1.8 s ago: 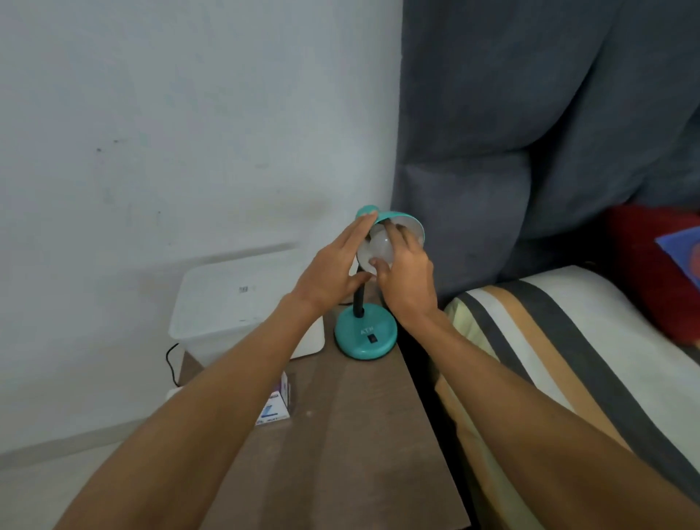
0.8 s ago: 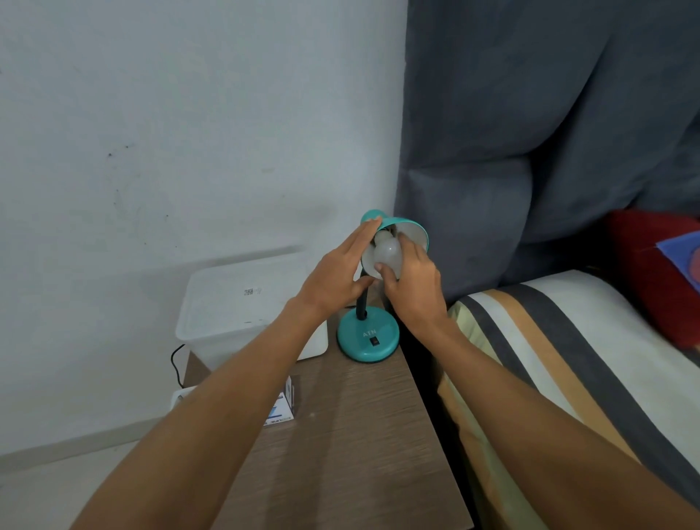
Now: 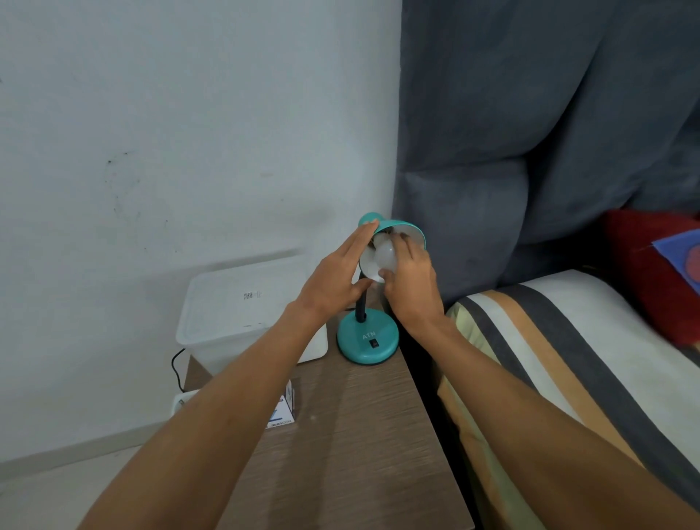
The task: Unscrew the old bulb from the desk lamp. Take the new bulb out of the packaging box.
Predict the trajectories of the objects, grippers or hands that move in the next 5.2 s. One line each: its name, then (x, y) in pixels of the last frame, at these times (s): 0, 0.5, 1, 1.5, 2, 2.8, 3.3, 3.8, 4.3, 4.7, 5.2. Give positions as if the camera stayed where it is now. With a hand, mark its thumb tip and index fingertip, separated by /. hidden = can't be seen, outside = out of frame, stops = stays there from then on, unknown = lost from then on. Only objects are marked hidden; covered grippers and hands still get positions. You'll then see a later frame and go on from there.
white light bulb: (386, 254) (384, 253) (385, 254) (384, 253) (386, 252) (389, 249) (404, 282) (307, 499) (269, 433) (184, 484) (184, 484)
purple and white bulb carton: (283, 408) (283, 408) (283, 408) (283, 408) (283, 408) (283, 408) (283, 408) (283, 408) (267, 396) (265, 399) (263, 400)
left hand: (380, 281)/(372, 225) (377, 280)/(372, 223) (376, 281)/(373, 224) (378, 280)/(372, 224) (378, 279)/(372, 223) (376, 279)/(373, 223) (371, 297)/(351, 228) (293, 383)/(255, 335) (297, 402)/(258, 359) (291, 413)/(251, 365) (291, 410)/(249, 360)
right hand: (382, 274)/(394, 232) (382, 273)/(388, 231) (376, 265)/(400, 232) (381, 272)/(392, 232) (379, 272)/(392, 229) (396, 277)/(394, 237) (396, 286)/(407, 247) (367, 379)/(374, 341) (332, 395)/(341, 366) (298, 377)/(303, 348) (271, 393)/(261, 381)

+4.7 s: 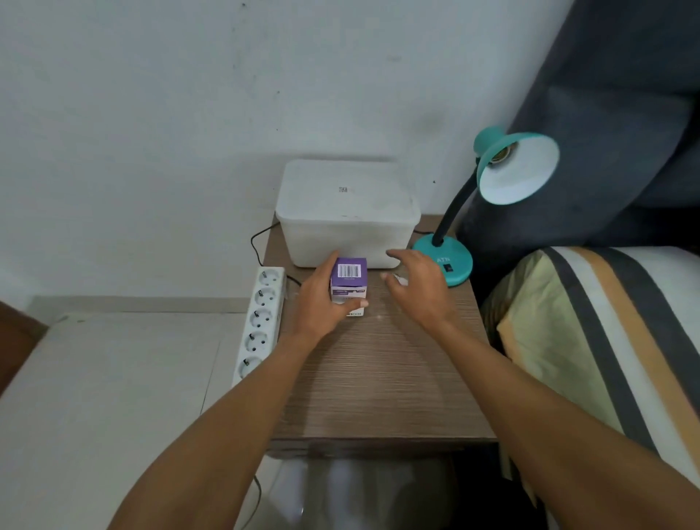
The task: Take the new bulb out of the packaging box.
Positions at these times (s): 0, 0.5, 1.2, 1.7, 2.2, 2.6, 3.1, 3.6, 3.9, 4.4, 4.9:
white light bulb: hidden hidden (349, 279) (351, 277) (353, 270) (359, 242) (384, 292) (387, 299) (388, 302) (386, 302) (412, 274)
purple and white bulb carton: (349, 286) (348, 286) (349, 282) (349, 285) (345, 285) (350, 284) (350, 281) (351, 284) (353, 286) (352, 286) (356, 265)
left hand: (369, 305)/(336, 255) (368, 303)/(335, 250) (367, 302)/(336, 251) (365, 304)/(339, 248) (362, 304)/(337, 250) (364, 304)/(340, 251) (364, 305)/(329, 246) (367, 295)/(335, 252) (367, 298)/(336, 251) (363, 301)/(343, 257) (358, 286)/(344, 248)
right hand: (384, 274)/(391, 250) (357, 282)/(347, 269) (369, 232)/(379, 228) (355, 283)/(341, 267) (351, 269)/(351, 253) (357, 221)/(360, 211) (381, 234)/(366, 246) (362, 262)/(362, 258) (352, 276)/(361, 264) (357, 275)/(372, 257) (407, 247)/(413, 234)

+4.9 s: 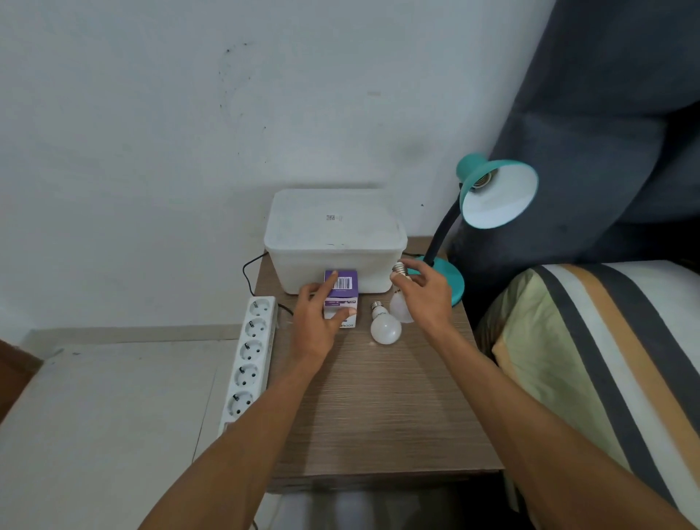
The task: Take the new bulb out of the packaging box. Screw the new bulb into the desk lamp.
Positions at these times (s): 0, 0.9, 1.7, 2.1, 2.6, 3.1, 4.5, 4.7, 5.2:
white light bulb: (401, 301) (518, 206) (499, 197) (499, 196) (498, 196) (495, 197) (486, 197) stops
purple and white bulb carton: (341, 297) (341, 278) stops
left hand: (349, 313)/(333, 276) (468, 248)/(472, 165) (477, 228)/(493, 162) (476, 226)/(491, 163) (473, 225)/(489, 162) (477, 223)/(490, 162) (469, 227)/(490, 162) stops
right hand: (395, 274)/(400, 260) (508, 220)/(523, 190) (493, 220)/(505, 183) (502, 192)/(526, 183) (507, 189)/(523, 187) (507, 185)/(525, 182) (488, 203)/(508, 175) (484, 205)/(506, 178) (491, 196)/(511, 181)

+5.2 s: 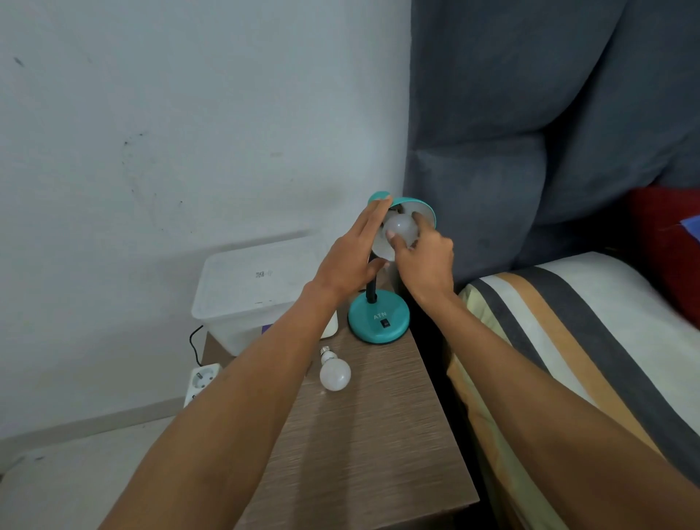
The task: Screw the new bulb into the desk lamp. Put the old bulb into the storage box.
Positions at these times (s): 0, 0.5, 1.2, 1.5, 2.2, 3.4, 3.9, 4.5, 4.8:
white storage box lid: (260, 275) (260, 275) (260, 275) (260, 275) (260, 275) (262, 276) (261, 276) (244, 265) (244, 324)
left hand: (388, 261)/(386, 201) (391, 258)/(385, 201) (385, 263)/(385, 204) (383, 262)/(387, 202) (391, 263)/(376, 192) (235, 293)/(209, 276) (236, 289)/(210, 269) (212, 286)/(177, 257) (208, 354)/(164, 314)
right hand: (394, 232)/(412, 214) (400, 226)/(416, 222) (390, 237)/(408, 218) (385, 240)/(409, 210) (405, 218)/(427, 200) (297, 276)/(324, 248) (295, 276)/(316, 248) (280, 267)/(304, 231) (289, 328)/(318, 282)

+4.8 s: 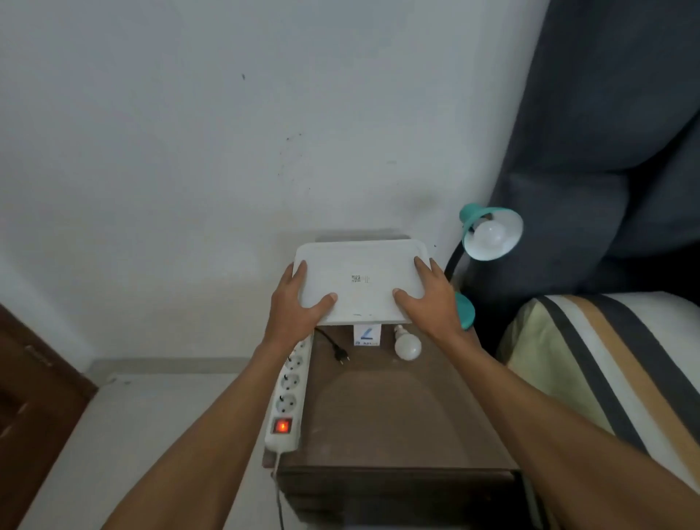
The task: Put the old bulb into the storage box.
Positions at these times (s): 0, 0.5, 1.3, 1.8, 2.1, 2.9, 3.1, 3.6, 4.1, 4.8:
white light bulb: (407, 344) (407, 344) (407, 344) (403, 335) (402, 336) (369, 253) (361, 262) (359, 268) stops
white storage box lid: (361, 281) (384, 416) (384, 422) stops
left hand: (334, 296)/(304, 263) (357, 434)/(321, 394) (355, 402)/(327, 370) (344, 276)/(301, 249) (355, 276)/(313, 245) (356, 277)/(325, 253) (356, 276)/(326, 253) (356, 277)/(325, 250) (359, 325)/(315, 289) (372, 440)/(322, 389)
right hand: (397, 289)/(420, 261) (423, 429)/(444, 393) (415, 399)/(429, 376) (393, 337)/(403, 321) (391, 339)/(398, 333) (361, 260)/(365, 243) (354, 270)/(357, 254) (354, 271)/(364, 258) (384, 281)/(393, 264) (419, 430)/(440, 394)

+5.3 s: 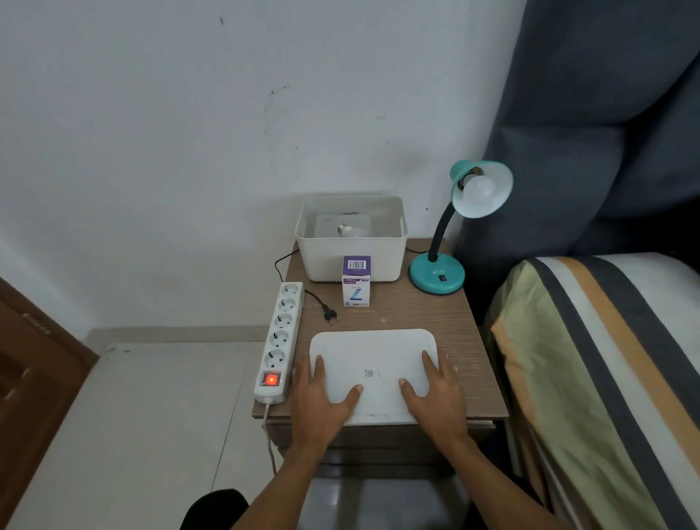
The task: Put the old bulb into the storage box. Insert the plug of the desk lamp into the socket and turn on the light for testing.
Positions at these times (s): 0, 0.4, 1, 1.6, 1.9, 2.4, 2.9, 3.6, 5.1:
white storage box lid: (373, 375) (365, 321) (350, 211) stops
black lamp plug: (329, 314) (329, 314) (329, 314) (329, 314) (329, 314) (329, 314) (329, 314) (323, 309) (286, 304)
left hand: (359, 383)/(315, 353) (348, 330)/(306, 303) (337, 215)/(311, 213) (337, 216)/(314, 222) (338, 215)/(314, 220) (338, 217)/(315, 221) (307, 228)/(286, 223) (304, 346)/(279, 311) (301, 344)/(280, 313)
right hand: (402, 380)/(427, 353) (395, 327)/(422, 300) (375, 209)/(400, 195) (373, 209)/(396, 198) (375, 209)/(398, 198) (375, 214)/(399, 204) (353, 209)/(359, 191) (318, 307)/(323, 309) (283, 302)/(283, 299)

